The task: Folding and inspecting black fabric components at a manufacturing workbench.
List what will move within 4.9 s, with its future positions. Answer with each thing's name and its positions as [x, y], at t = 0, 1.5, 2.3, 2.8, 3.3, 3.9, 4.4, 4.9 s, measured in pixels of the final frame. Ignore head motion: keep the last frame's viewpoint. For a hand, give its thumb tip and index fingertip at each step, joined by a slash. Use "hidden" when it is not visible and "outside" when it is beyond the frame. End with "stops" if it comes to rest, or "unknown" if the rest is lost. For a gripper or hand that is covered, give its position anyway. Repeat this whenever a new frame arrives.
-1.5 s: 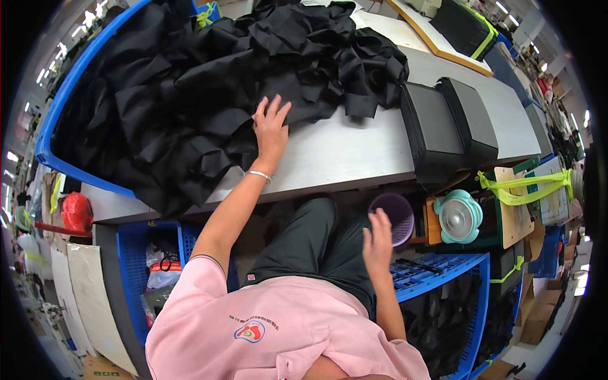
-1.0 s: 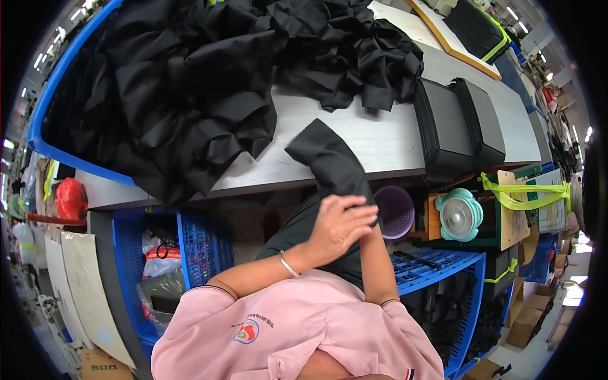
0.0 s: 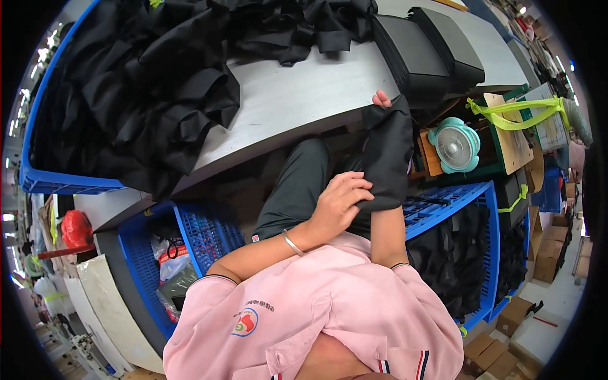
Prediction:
black fabric sleeve with loop: [386, 157] [319, 182] [339, 213] [295, 212] [277, 191] [306, 170] [285, 161] [304, 70]
left hand: [354, 206]/[370, 195] [303, 134]/[308, 133] [309, 171]/[312, 172] [355, 148]/[380, 127] [298, 139]/[304, 125] [302, 179]/[303, 161] [288, 166]/[290, 145] [285, 134]/[286, 122]
right hand: [391, 100]/[382, 95] [331, 159]/[326, 151] [285, 170]/[296, 183] [293, 190]/[295, 195] [313, 178]/[317, 180] [365, 127]/[365, 114] [333, 172]/[330, 164] [350, 67]/[352, 54]

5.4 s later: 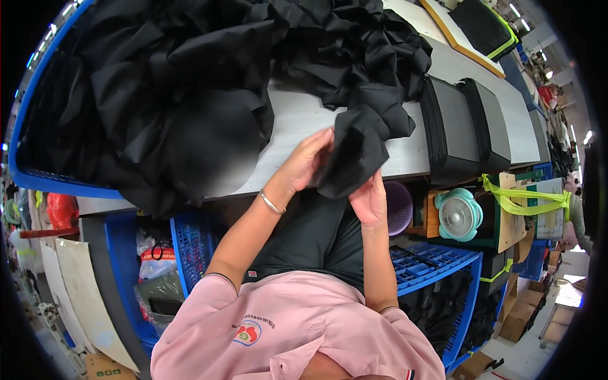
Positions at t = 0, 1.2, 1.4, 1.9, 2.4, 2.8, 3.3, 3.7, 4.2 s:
black fabric sleeve with loop: [364, 139] [339, 123] [340, 126] [339, 133] [339, 133] [339, 133] [335, 131] [336, 135] [347, 166]
dark gray foam sheet: [457, 122] [457, 122] [457, 122] [464, 117] [381, 212] [363, 232] [362, 234] [354, 203] hidden
left hand: [325, 130]/[339, 130] [299, 154]/[309, 131] [306, 154]/[306, 127] [330, 193]/[331, 177] [367, 227]/[379, 230] [375, 237]/[376, 234] [334, 182]/[328, 167] [312, 185]/[321, 160] [337, 236]/[366, 228]
right hand: [378, 167]/[362, 153] [367, 167]/[378, 157] [377, 167]/[389, 150] [456, 136]/[458, 143] [367, 261]/[369, 256] [375, 264]/[388, 257] [372, 255]/[373, 239] [365, 240]/[371, 221] [357, 219]/[358, 216]

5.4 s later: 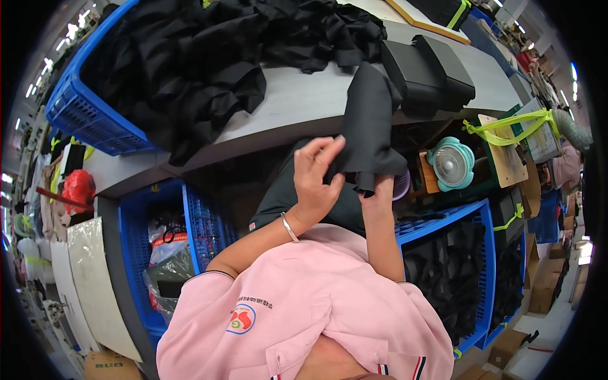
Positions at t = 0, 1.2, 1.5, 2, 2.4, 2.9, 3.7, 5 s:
black fabric sleeve with loop: [369, 125] [352, 116] [353, 100] [337, 96] [333, 91] [322, 102] [343, 143] hidden
left hand: [333, 170]/[342, 143] [341, 170]/[347, 137] [328, 155]/[327, 124] [306, 146]/[313, 144] [326, 158]/[330, 161] [300, 151]/[297, 139] [310, 137]/[319, 142] [328, 188]/[330, 190]
right hand: [385, 151]/[372, 142] [369, 139]/[354, 134] [359, 132]/[352, 126] [323, 142]/[323, 135] [318, 134]/[320, 124] [309, 151]/[315, 149] [358, 151]/[360, 143] [411, 307]/[424, 312]

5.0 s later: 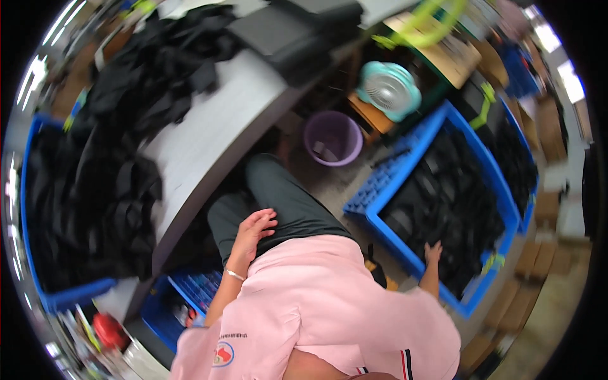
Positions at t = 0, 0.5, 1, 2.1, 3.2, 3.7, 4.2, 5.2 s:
black fabric sleeve with loop: hidden [201, 73] [201, 73] [250, 167] [282, 138] [285, 140] [223, 163] [240, 212]
left hand: [267, 215]/[272, 211] [260, 208]/[266, 204] [226, 189]/[217, 174] [290, 202]/[285, 194] [272, 205]/[265, 186] [259, 196]/[262, 186] [181, 149]/[188, 145] [187, 173]/[200, 171]
right hand: [427, 242]/[444, 239] [353, 151]/[350, 140] [216, 99]/[206, 90] [259, 168]/[258, 171] [232, 133]/[229, 131] [239, 143]/[236, 135] [220, 203]/[222, 204] [229, 191]/[220, 188]

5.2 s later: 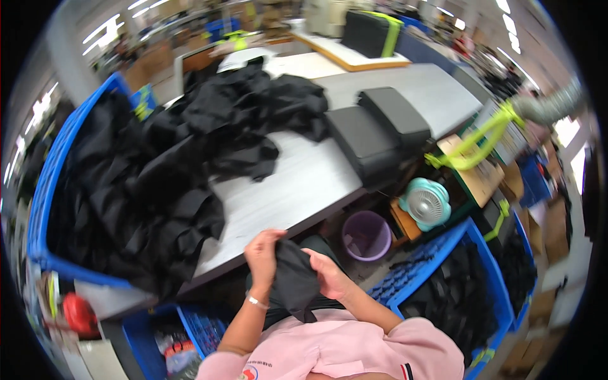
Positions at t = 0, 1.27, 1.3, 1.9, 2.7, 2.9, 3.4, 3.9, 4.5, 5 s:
black fabric sleeve with loop: [295, 277] [292, 299] [292, 299] [278, 304] [295, 298] [306, 296] [313, 281] [298, 287] [300, 274] [282, 262]
left hand: [268, 229]/[278, 232] [344, 295]/[345, 271] [348, 295]/[349, 269] [288, 246]/[288, 226] [319, 255]/[315, 236] [330, 253]/[328, 236] [353, 255]/[356, 241] [298, 238]/[297, 222] [292, 249]/[294, 233] [279, 249]/[281, 234]
right hand: [308, 259]/[297, 253] [291, 271]/[293, 269] [294, 274]/[295, 272] [318, 284]/[313, 272] [350, 276]/[344, 273] [351, 278]/[357, 267] [351, 273]/[358, 262] [348, 285]/[352, 288] [343, 269]/[348, 259] [335, 268]/[331, 270]

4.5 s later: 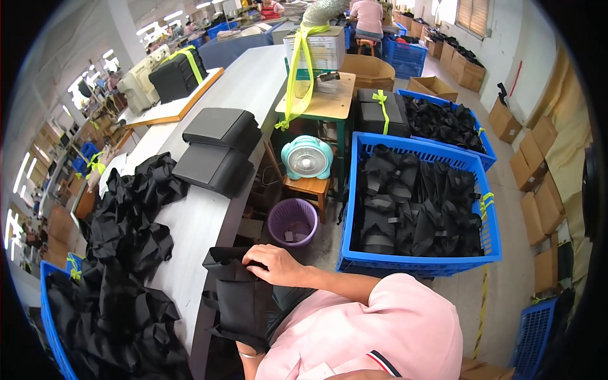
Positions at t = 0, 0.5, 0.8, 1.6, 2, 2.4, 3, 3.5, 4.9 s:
black fabric sleeve with loop: [239, 296] [222, 298] [205, 299] [185, 256] [186, 250] [174, 245] stops
dark gray foam sheet: [201, 164] [201, 164] [201, 164] [201, 164] [201, 164] [201, 164] [201, 164] [197, 163] [226, 288]
left hand: [221, 284]/[215, 272] [216, 291]/[210, 280] [210, 298]/[204, 288] [185, 285]/[172, 283] [195, 274]/[197, 265] [197, 262]/[193, 261] [193, 280]/[173, 273] [193, 279]/[176, 278] [223, 280]/[232, 269]
right hand: [250, 270]/[245, 260] [242, 273]/[245, 277] [207, 259]/[202, 254] [211, 257]/[209, 251] [208, 265]/[208, 258] [201, 255]/[198, 248] [216, 243]/[202, 229] [207, 181]/[207, 169] [257, 288]/[248, 272]

